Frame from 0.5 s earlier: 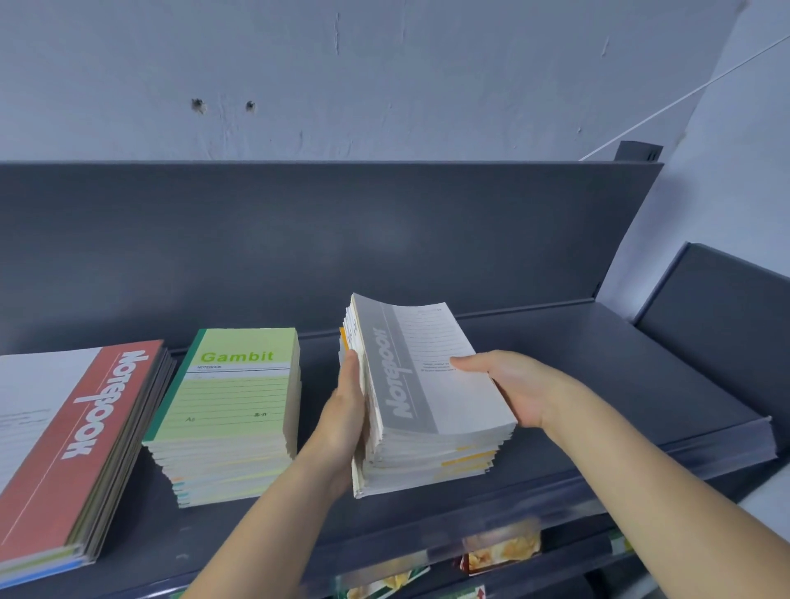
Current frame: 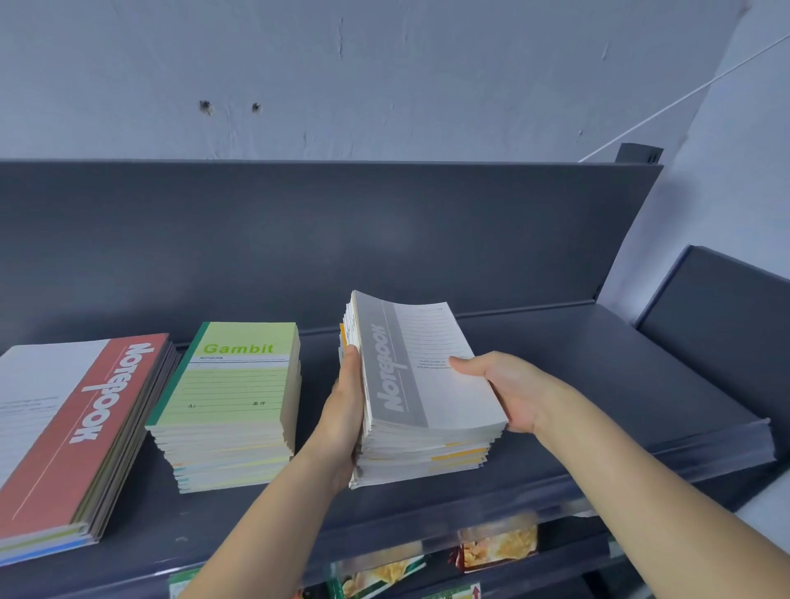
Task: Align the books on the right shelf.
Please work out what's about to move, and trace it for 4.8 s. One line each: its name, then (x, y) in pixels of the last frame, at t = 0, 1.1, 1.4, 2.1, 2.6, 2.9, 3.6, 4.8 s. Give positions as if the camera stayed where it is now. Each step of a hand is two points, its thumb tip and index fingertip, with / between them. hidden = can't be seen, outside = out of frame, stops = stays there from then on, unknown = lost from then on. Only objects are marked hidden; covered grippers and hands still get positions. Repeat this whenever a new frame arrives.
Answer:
stack of green Gambit notebooks: (231, 395) (231, 395) (231, 395) (233, 399) (242, 395) (246, 394) (255, 387) (255, 387)
left hand: (354, 346)/(399, 361) (381, 323)/(390, 343) (356, 348)/(366, 340) (198, 384)/(230, 412) (200, 390)/(237, 405) (190, 364)/(229, 388) outside outside
right hand: (447, 366)/(431, 376) (443, 327)/(424, 341) (459, 297)/(461, 281) (245, 395)/(237, 402) (256, 391)/(244, 393) (263, 375)/(255, 380) (22, 428)/(23, 410) (26, 566)/(81, 505)

